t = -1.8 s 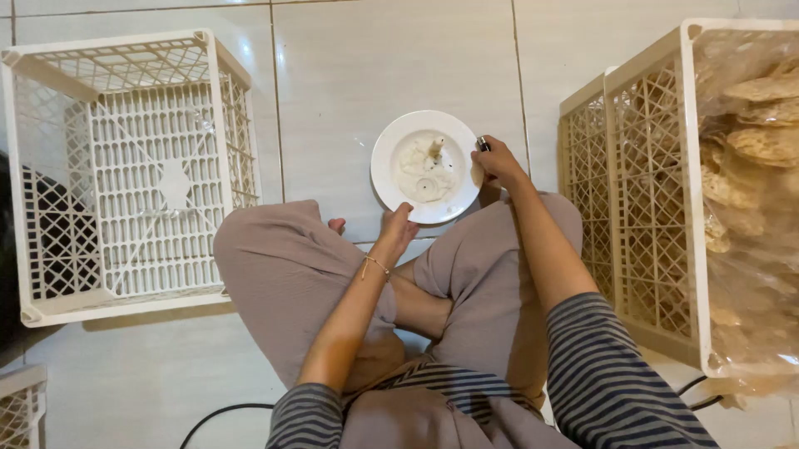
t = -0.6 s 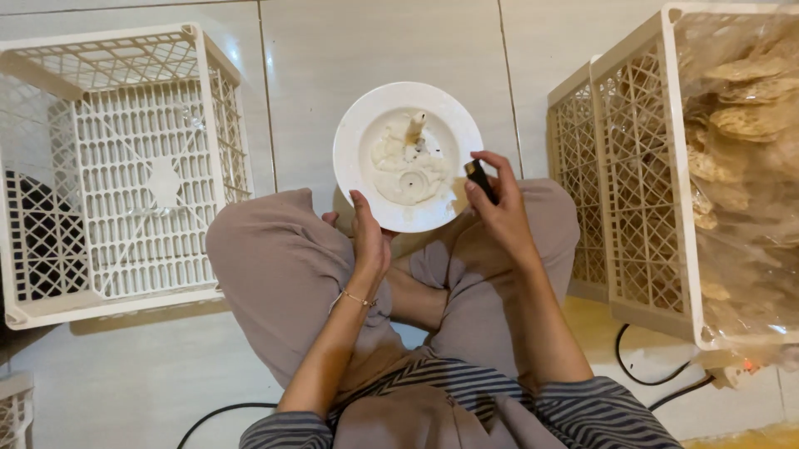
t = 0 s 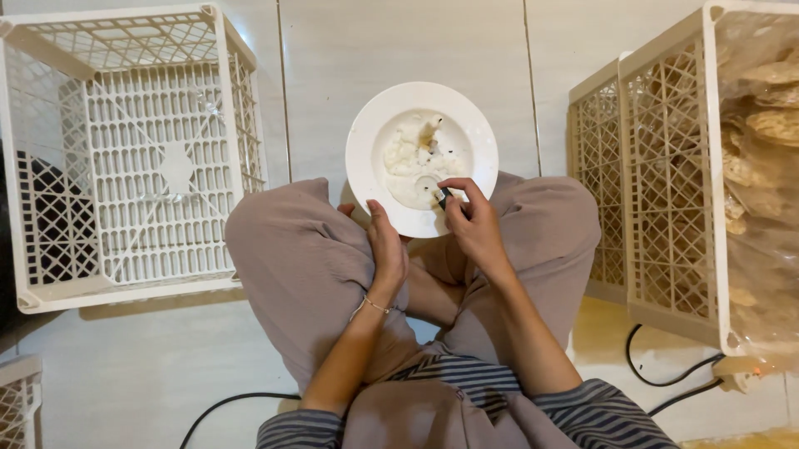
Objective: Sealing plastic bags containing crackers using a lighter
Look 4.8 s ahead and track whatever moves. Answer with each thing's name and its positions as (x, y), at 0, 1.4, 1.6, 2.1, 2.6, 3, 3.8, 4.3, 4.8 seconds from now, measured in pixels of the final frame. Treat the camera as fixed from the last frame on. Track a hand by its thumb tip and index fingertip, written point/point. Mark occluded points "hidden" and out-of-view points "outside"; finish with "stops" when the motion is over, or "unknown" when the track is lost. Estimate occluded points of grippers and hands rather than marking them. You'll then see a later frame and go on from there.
white plate with candle stub and melted wax: (422, 160) (418, 160) (418, 159) (418, 159) (417, 157) (415, 159) (448, 162) (443, 170) (447, 176)
black lighter: (451, 202) (442, 201) (445, 200) (445, 200) (445, 199) (492, 216) (475, 196) (474, 216) (473, 221)
left hand: (369, 194)/(391, 191) (368, 195)/(391, 192) (365, 193)/(386, 188) (371, 196)/(387, 190) (372, 196)/(389, 191) (367, 198)/(384, 194) (376, 189)/(382, 194) (396, 209)/(420, 211) (414, 228)/(432, 219)
right hand: (451, 201)/(440, 183) (441, 199)/(433, 186) (443, 197)/(434, 186) (444, 196)/(437, 187) (445, 193)/(440, 188) (492, 212)/(502, 213) (475, 193)/(455, 177) (475, 214)/(466, 200) (476, 221)/(469, 209)

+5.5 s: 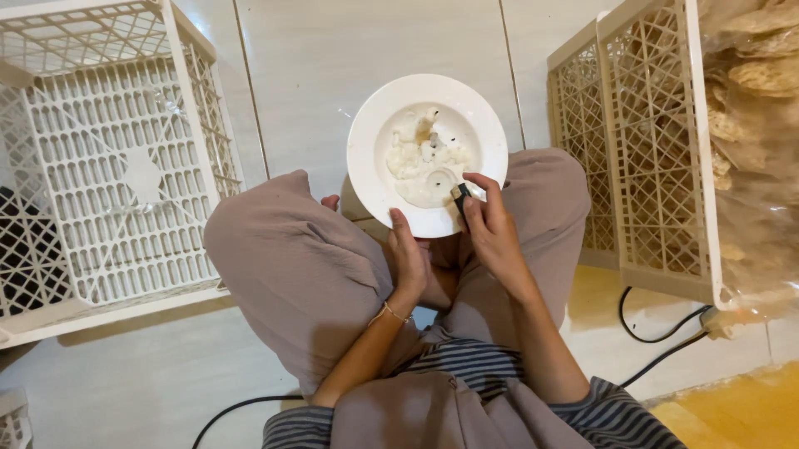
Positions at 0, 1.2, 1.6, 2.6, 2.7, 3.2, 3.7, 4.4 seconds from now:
white plate with candle stub and melted wax: (427, 156) (438, 166) (439, 169) (430, 166) stops
black lighter: (464, 202) (488, 208) (484, 206) (464, 206) (461, 205) (459, 205) (462, 206) (497, 212)
left hand: (391, 210)/(406, 198) (399, 213)/(415, 204) (404, 217)/(420, 214) (392, 213)/(404, 202) (390, 216)/(403, 205) (392, 216)/(403, 207) (396, 214)/(409, 206) (391, 211)/(402, 201)
right hand: (472, 202)/(464, 177) (485, 190)/(481, 209) (471, 182)/(491, 216) (463, 203)/(454, 186) (461, 203)/(452, 188) (458, 201)/(452, 190) (465, 202)/(460, 194) (494, 215)/(511, 196)

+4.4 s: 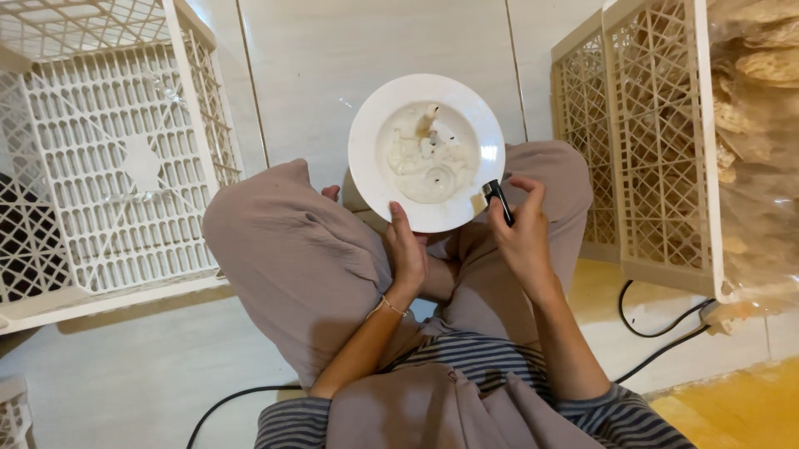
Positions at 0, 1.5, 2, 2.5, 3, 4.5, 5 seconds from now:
white plate with candle stub and melted wax: (427, 153) (432, 139) (430, 170) (487, 177) (523, 185) (487, 185) (491, 188)
black lighter: (498, 202) (553, 124) (609, 105) (582, 207) (610, 224) (562, 188) (544, 193)
left hand: (391, 200)/(402, 190) (433, 208)/(414, 183) (417, 232)/(417, 207) (471, 228)/(468, 203) (503, 238)/(497, 214) (458, 226)/(452, 203) (465, 230)/(461, 208)
right hand: (495, 204)/(512, 185) (525, 115)/(538, 126) (583, 99)/(605, 90) (578, 212)/(586, 178) (609, 222)/(608, 199) (547, 179)/(564, 189) (535, 180)/(556, 190)

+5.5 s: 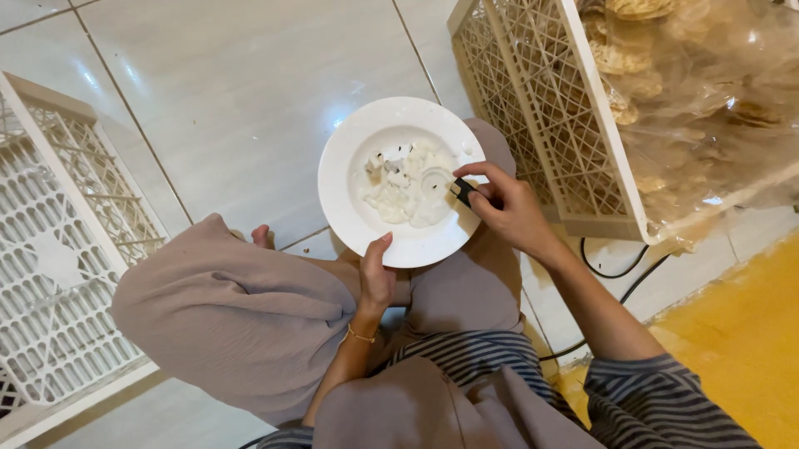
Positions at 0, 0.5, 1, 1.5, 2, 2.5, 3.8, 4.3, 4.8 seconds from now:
white plate with candle stub and melted wax: (402, 182) (402, 189) (405, 189) (425, 186) (437, 189) stops
black lighter: (466, 193) (466, 201) (464, 205) (476, 207) (488, 208) (488, 203) (485, 209) stops
left hand: (388, 236)/(389, 215) (409, 247)/(396, 223) (417, 249)/(402, 224) (433, 244)/(417, 217) (444, 250)/(431, 224) stops
right hand: (473, 197)/(459, 174) (468, 204)/(458, 181) (462, 202)/(457, 183) (466, 202)/(472, 187) (484, 206)/(489, 181) (483, 202)/(484, 190) (489, 195)/(486, 185) stops

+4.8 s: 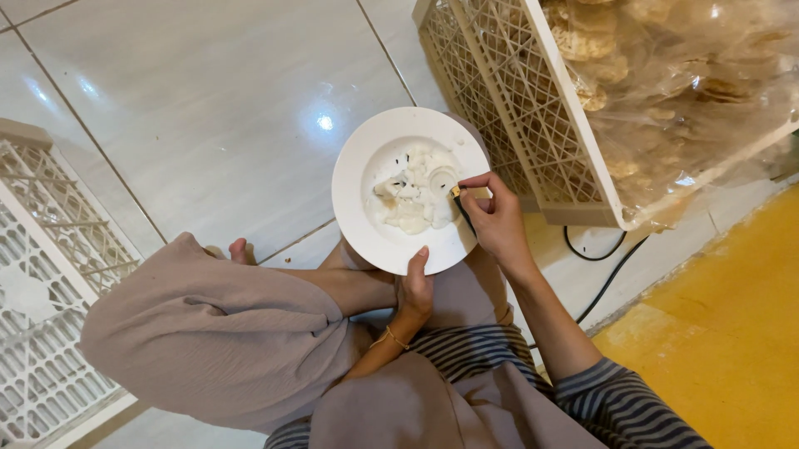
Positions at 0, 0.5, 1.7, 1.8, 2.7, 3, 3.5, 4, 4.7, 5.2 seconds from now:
white plate with candle stub and melted wax: (411, 191) (410, 191) (407, 190) (394, 180) (310, 148) (306, 150) (299, 152) stops
black lighter: (463, 208) (471, 206) (488, 206) (485, 195) (408, 166) (390, 164) (355, 165) stops
left hand: (429, 252)/(413, 227) (424, 249)/(409, 224) (414, 244)/(401, 225) (388, 232)/(382, 213) (317, 180)/(309, 185) (313, 183)/(306, 193) (316, 191)/(282, 202) (333, 169)/(334, 165) (331, 169)/(333, 169) (323, 170)/(323, 162)
right hand: (465, 195)/(461, 186) (481, 187)/(478, 171) (491, 205)/(469, 184) (484, 197)/(464, 174) (411, 167)/(400, 146) (392, 165)/(384, 145) (354, 167)/(348, 146) (344, 170)/(336, 145) (347, 169)/(336, 144) (352, 165)/(341, 144)

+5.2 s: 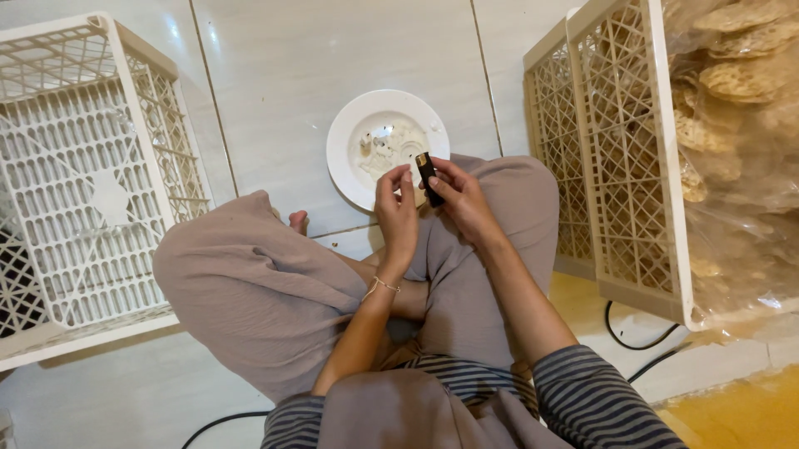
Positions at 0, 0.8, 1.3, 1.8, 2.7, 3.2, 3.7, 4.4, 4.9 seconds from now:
white plate with candle stub and melted wax: (388, 151) (390, 145) (390, 141) (447, 180) (466, 195) (466, 196) (465, 194) (464, 198) (473, 200)
black lighter: (429, 178) (461, 180) (470, 182) (499, 194) (520, 211) (519, 214) (517, 211) (522, 214) (533, 214)
left hand: (405, 175)/(406, 167) (369, 180)/(361, 182) (376, 185)/(349, 170) (430, 238)/(395, 214) (450, 258)/(410, 232) (452, 256)/(410, 230) (455, 257)/(411, 232) (456, 261)/(418, 237) (464, 265)/(428, 242)
right hand: (432, 178)/(427, 155) (465, 176)/(446, 147) (474, 174)/(469, 147) (508, 196)/(495, 174) (524, 207)/(515, 191) (521, 210)/(512, 198) (513, 206)/(507, 193) (530, 216)/(520, 192) (529, 213)/(530, 196)

